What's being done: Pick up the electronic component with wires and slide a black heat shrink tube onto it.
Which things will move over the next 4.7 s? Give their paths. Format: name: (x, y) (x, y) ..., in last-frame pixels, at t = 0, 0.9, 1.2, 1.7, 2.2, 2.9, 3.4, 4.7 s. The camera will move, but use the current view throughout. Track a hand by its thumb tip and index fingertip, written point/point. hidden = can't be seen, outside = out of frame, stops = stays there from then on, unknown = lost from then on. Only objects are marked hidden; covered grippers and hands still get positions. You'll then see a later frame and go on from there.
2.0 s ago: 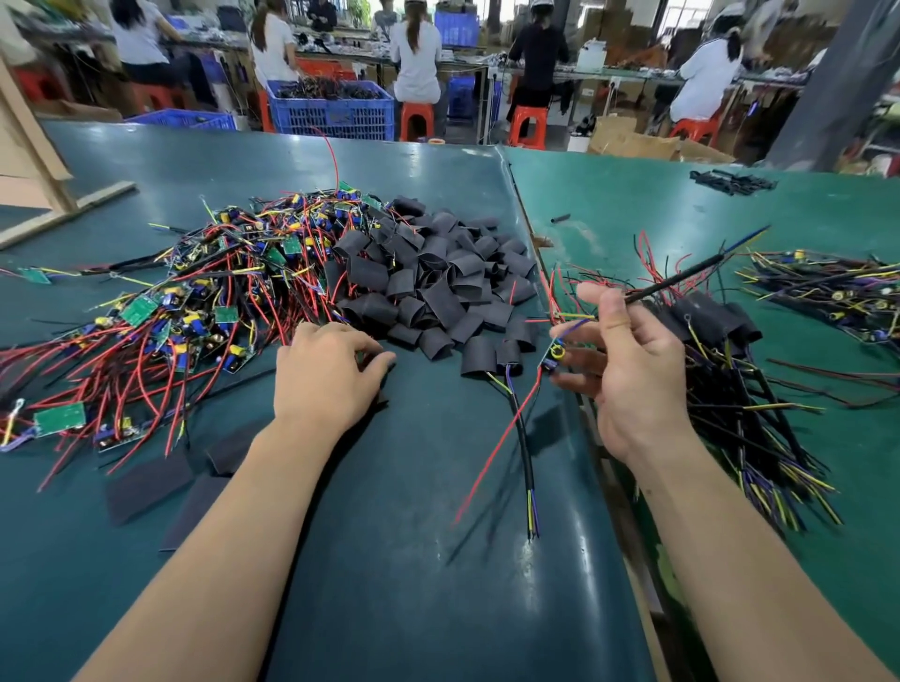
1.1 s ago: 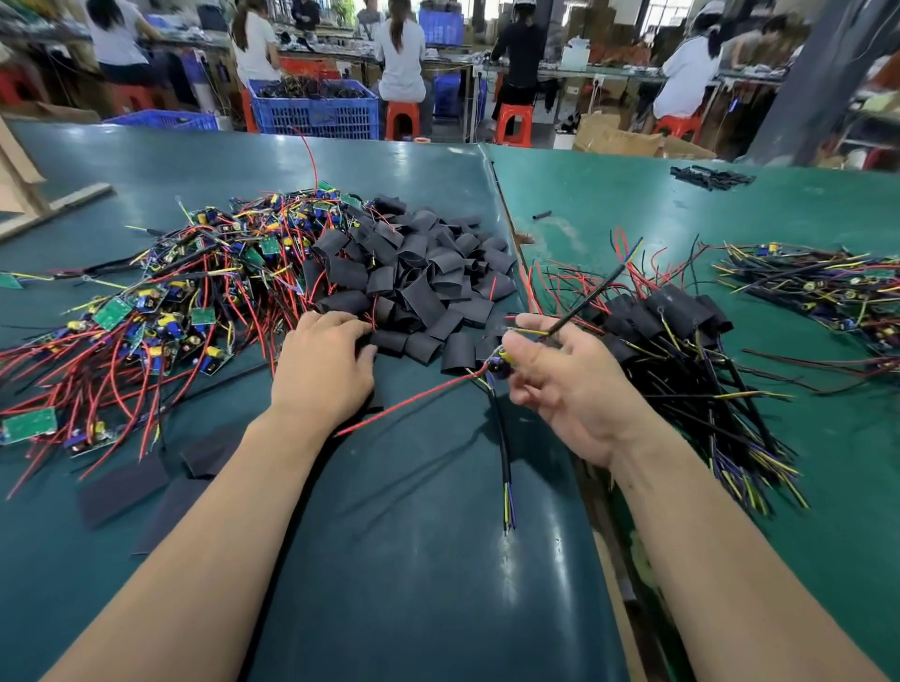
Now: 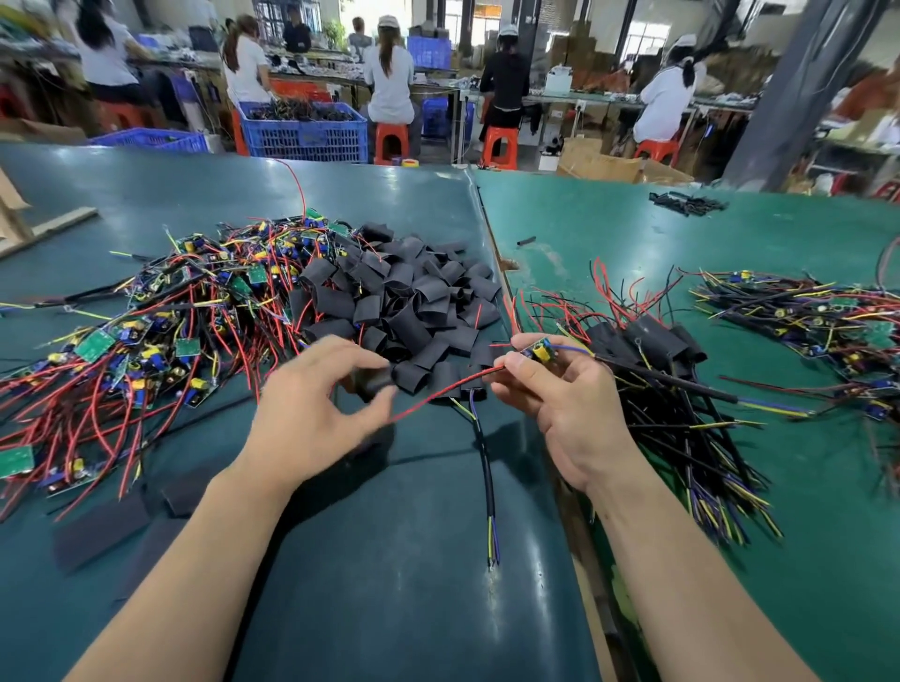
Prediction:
small circuit board with red and black wires: (541, 352) (551, 353) (556, 351) (564, 352) (555, 351) (573, 350) (569, 358) (468, 378)
black heat shrink tube: (373, 381) (388, 427) (394, 433) (383, 434) (379, 431) (389, 396) (405, 402) (416, 395)
left hand: (390, 387)/(387, 372) (409, 428)/(423, 413) (370, 435)/(420, 408) (388, 447)/(418, 418) (384, 440)/(413, 419) (397, 415)/(398, 368) (403, 422)/(408, 372) (416, 406)/(425, 373)
right hand: (505, 360)/(514, 344) (512, 356)/(523, 343) (517, 354)/(527, 345) (526, 351)/(540, 338) (514, 355)/(535, 335) (535, 344)/(550, 337) (530, 351)/(540, 352) (476, 366)/(471, 377)

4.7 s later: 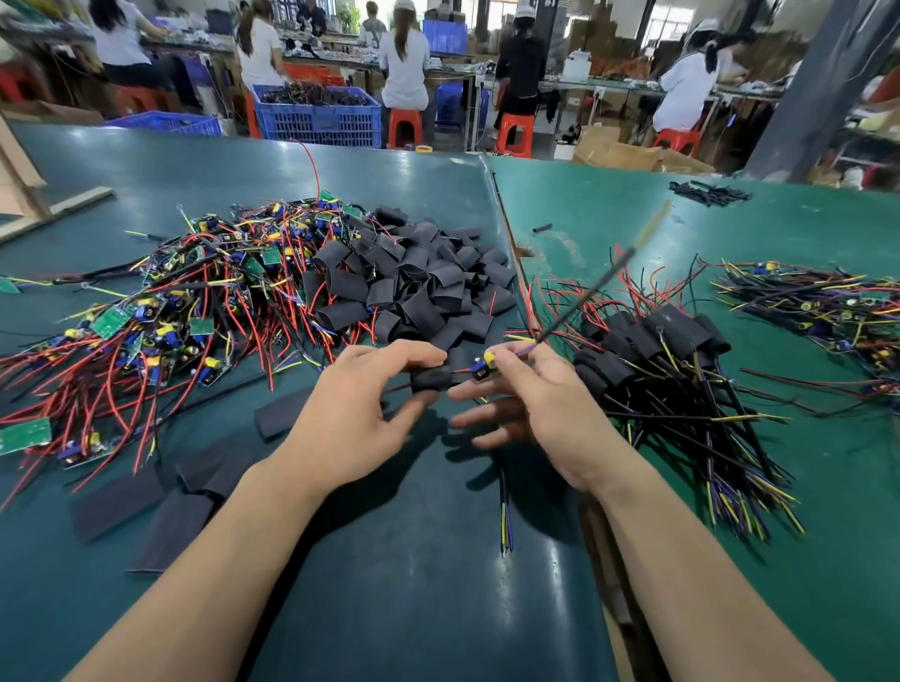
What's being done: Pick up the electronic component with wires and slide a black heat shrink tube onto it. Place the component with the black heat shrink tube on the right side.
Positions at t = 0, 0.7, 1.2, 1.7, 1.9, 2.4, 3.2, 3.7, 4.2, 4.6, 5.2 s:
small circuit board with red and black wires: (485, 363) (474, 362) (474, 361) (466, 362) (465, 364) (470, 359) (473, 361) (577, 324) hidden hidden hidden
black heat shrink tube: (432, 378) (444, 369) (456, 369) (450, 364) (448, 364) (453, 365) (470, 361) (576, 322) hidden hidden hidden
left hand: (431, 389)/(442, 356) (443, 388)/(442, 370) (449, 385)/(442, 377) (442, 377)/(440, 375) (434, 372)/(437, 371) (448, 383)/(437, 363) (437, 376)/(455, 350) (423, 358)/(434, 345) (408, 357)/(418, 349) (369, 352)/(367, 335) (372, 366)/(359, 352)
right hand: (494, 351)/(488, 362) (486, 367)/(502, 354) (482, 359)/(505, 369) (478, 373)/(485, 371) (476, 371)/(487, 369) (483, 362)/(491, 358) (493, 355)/(487, 349) (586, 326)/(598, 330) (575, 366)/(574, 361) (569, 338)/(564, 340) (542, 338)/(540, 347)

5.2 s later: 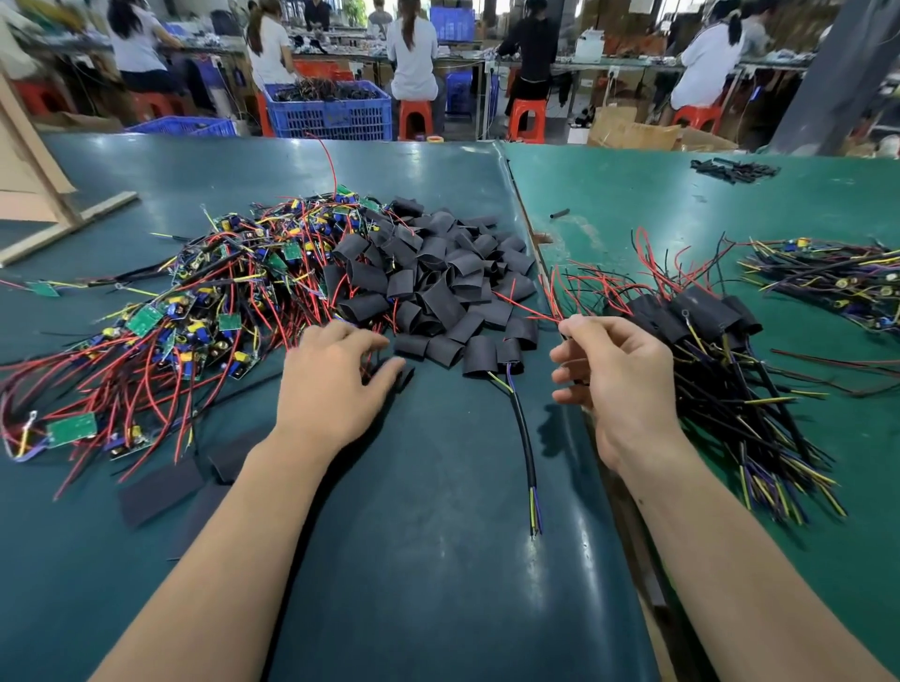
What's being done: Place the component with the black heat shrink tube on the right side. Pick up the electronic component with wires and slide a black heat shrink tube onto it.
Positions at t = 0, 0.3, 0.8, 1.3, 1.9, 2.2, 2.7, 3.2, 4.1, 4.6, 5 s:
small circuit board with red and black wires: hidden hidden hidden hidden hidden hidden hidden hidden hidden (296, 248) (429, 266)
left hand: (395, 356)/(382, 342) (354, 342)/(348, 339) (366, 337)/(356, 299) (339, 339)/(342, 316) (355, 337)/(347, 314) (369, 334)/(351, 320) (340, 343)/(325, 319) (361, 331)/(374, 316) (317, 268)/(312, 297) (290, 232)/(298, 246) (410, 271)/(415, 269)
right hand: (566, 322)/(564, 331) (562, 323)/(561, 334) (558, 324)/(557, 334) (561, 325)/(559, 335) (559, 322)/(555, 333) (560, 323)/(555, 334) (559, 323)/(555, 334) (555, 323)/(548, 334) (557, 329)/(551, 339) (554, 329)/(547, 340) (523, 331)/(516, 340)

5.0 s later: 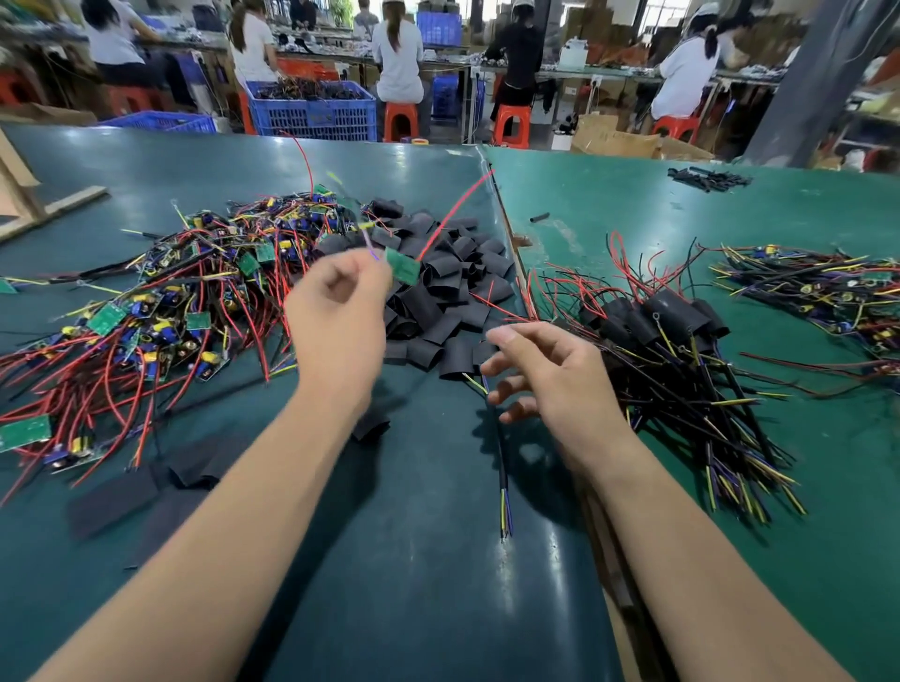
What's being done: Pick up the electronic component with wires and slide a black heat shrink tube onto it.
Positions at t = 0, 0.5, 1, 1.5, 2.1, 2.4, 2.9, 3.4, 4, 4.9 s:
small circuit board with red and black wires: (401, 266) (478, 359) (480, 373) (511, 329) (574, 298) (584, 293) (591, 296) (605, 309) (603, 322) (603, 324)
black heat shrink tube: (371, 426) hidden hidden hidden hidden (416, 376) (449, 363) (459, 365) (464, 375) (456, 368)
left hand: (382, 271)/(387, 269) (478, 356)/(469, 349) (460, 347)/(466, 335) (435, 336)/(442, 342) (421, 380)/(434, 378) (435, 378)/(434, 360) (456, 374)/(454, 335) (463, 376)/(460, 335) (467, 390)/(470, 344) (461, 383)/(461, 345)
right hand: (496, 332)/(489, 341) (482, 344)/(475, 336) (479, 349)/(469, 359) (518, 331)/(488, 322) (570, 313)/(553, 296) (574, 309)/(556, 288) (562, 307)/(573, 300) (573, 313)/(588, 307) (568, 324)/(580, 322) (570, 323)/(579, 319)

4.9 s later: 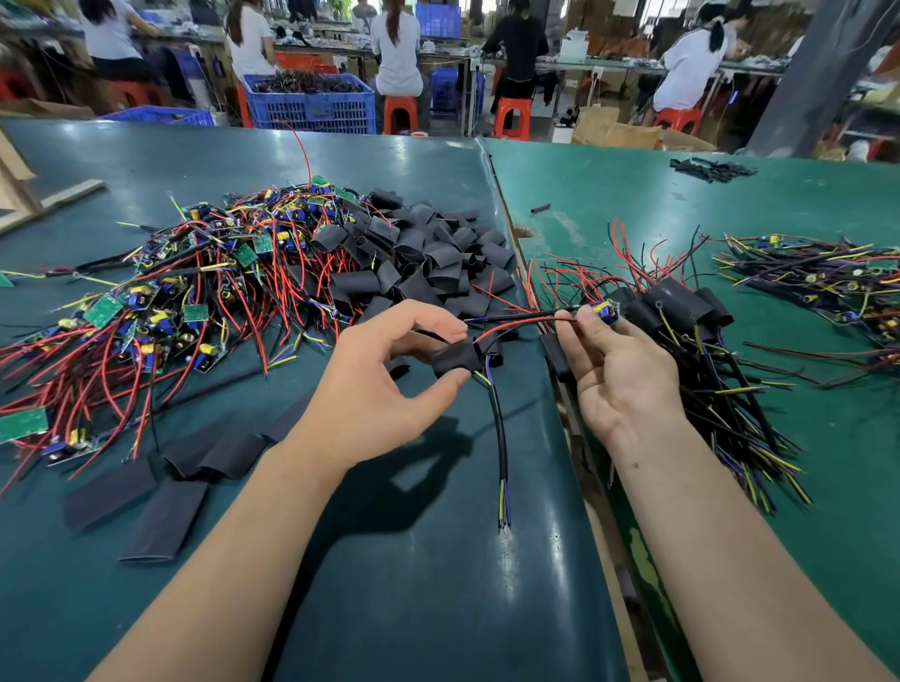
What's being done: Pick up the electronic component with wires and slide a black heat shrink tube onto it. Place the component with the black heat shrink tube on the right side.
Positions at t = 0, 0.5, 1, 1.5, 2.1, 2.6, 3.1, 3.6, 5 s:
small circuit board with red and black wires: (605, 312) (564, 293) (525, 318) (499, 322) (489, 330) (495, 344) (492, 355) (488, 341) (496, 342)
black heat shrink tube: (456, 357) (454, 354) (455, 357) (459, 338) (459, 334) (470, 350) (470, 358) (471, 342) (492, 343)
left hand: (461, 372)/(461, 334) (459, 367)/(454, 335) (455, 367)/(463, 337) (463, 349)/(460, 315) (465, 349)/(458, 325) (475, 364)/(468, 340) (482, 367)/(477, 353) (459, 363)/(442, 305) (478, 360)/(478, 309)
right hand: (571, 312)/(580, 308) (531, 306)/(550, 284) (532, 274)/(490, 326) (521, 317)/(510, 304) (506, 339)/(500, 322) (512, 352)/(501, 336) (509, 362)/(501, 344) (511, 348)/(503, 333) (496, 330)/(487, 363)

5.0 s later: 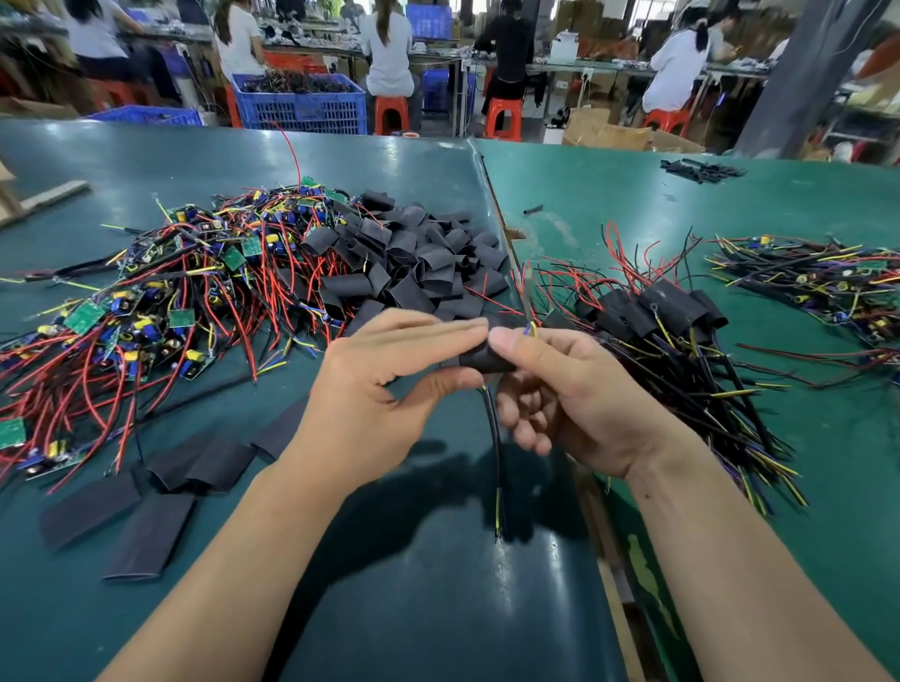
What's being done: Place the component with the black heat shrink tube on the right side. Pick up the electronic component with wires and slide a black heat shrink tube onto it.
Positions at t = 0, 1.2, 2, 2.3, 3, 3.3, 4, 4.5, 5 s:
small circuit board with red and black wires: (492, 347) (579, 328) hidden hidden hidden hidden hidden hidden hidden
black heat shrink tube: (488, 349) (579, 328) hidden hidden hidden hidden hidden hidden hidden
small green circuit board with wires: hidden hidden hidden hidden hidden (313, 263) (530, 327) (524, 375) (535, 340)
left hand: (474, 366)/(473, 314) (410, 337)/(425, 321) (375, 334)/(380, 331) (358, 332)/(361, 330) (317, 324)/(314, 331) (307, 280)/(308, 280) (418, 366)/(418, 343) (369, 345)/(350, 324) (368, 339)/(361, 348)
right hand: (492, 335)/(483, 369) (595, 314)/(537, 329) (591, 335)/(575, 333) (585, 337)/(553, 328) (536, 319)/(512, 345) (524, 322)/(503, 349) (533, 305)/(512, 288) (495, 326)/(467, 360) (526, 317)/(479, 317)

